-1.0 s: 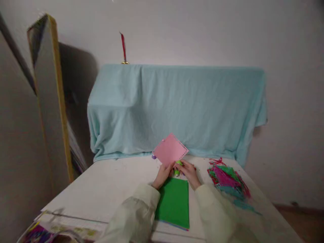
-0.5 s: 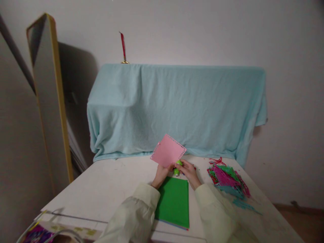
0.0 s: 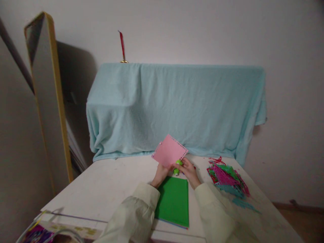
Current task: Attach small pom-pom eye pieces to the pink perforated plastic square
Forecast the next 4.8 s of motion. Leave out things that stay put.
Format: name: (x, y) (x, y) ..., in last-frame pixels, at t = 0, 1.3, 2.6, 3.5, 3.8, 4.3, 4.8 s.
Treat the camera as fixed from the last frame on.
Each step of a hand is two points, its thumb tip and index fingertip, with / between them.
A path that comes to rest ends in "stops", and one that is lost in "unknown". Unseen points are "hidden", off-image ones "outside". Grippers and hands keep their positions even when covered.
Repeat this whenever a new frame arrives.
pink perforated square sheet: hidden (171, 151) (173, 154) (167, 151) (167, 151) (161, 149) (148, 150)
lime green craft punch with eyes: (179, 163) (179, 162) (182, 163) (186, 160) (190, 160) (185, 172) (185, 168)
right hand: (176, 165)/(179, 160) (177, 164)/(180, 159) (179, 163)/(180, 161) (189, 155)/(184, 160) (193, 155)/(187, 160) (183, 165)/(183, 169) (181, 166)/(181, 167)

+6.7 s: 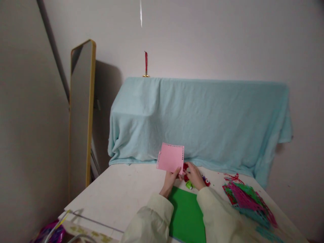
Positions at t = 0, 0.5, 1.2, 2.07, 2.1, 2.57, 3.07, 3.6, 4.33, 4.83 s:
pink perforated square sheet: (171, 158) (177, 161) (178, 163) (178, 162) (178, 162) (178, 161) (178, 160) (180, 161) (185, 163) (188, 164)
red craft punch with eyes: hidden (197, 171) (195, 171) (192, 173) stops
left hand: (180, 168)/(183, 172) (185, 172)/(186, 176) (185, 173)/(185, 173) (181, 170)/(181, 175) (181, 170)/(181, 175) (181, 170)/(181, 176) (183, 171)/(181, 177) (184, 172)/(182, 174) (186, 175)/(185, 172) (184, 176)/(186, 177)

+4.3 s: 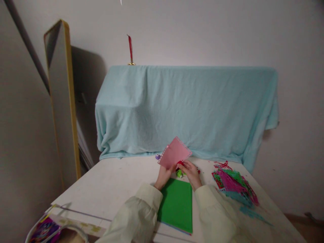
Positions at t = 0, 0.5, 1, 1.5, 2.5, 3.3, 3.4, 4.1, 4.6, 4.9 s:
left hand: (176, 164)/(175, 162) (174, 166)/(176, 167) (175, 165)/(176, 166) (176, 166)/(177, 168) (176, 164)/(177, 163) (175, 164)/(176, 165) stops

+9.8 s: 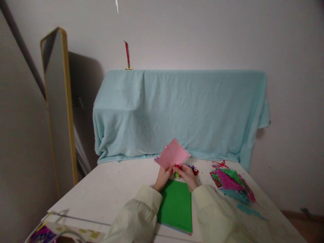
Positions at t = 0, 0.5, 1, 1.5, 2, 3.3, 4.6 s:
pink perforated square sheet: (173, 155) (174, 155) (174, 154) (174, 154) (173, 154) (167, 152) (169, 153)
red craft punch with eyes: (178, 167) (179, 167) (180, 167) (178, 167) (179, 166) (178, 166) (183, 171)

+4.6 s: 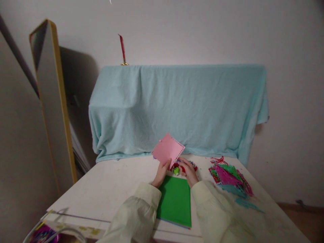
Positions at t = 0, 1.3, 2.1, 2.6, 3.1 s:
red craft punch with eyes: (182, 168) (185, 164) (184, 165) (192, 162) (192, 162)
left hand: (171, 159)/(173, 166) (171, 159)/(174, 164) (172, 161)/(173, 162) (176, 165)/(175, 164) (171, 160)/(172, 163)
right hand: (180, 163)/(178, 160) (180, 161)/(179, 163) (178, 163)/(178, 164) (186, 159)/(185, 158) (188, 157)/(187, 159)

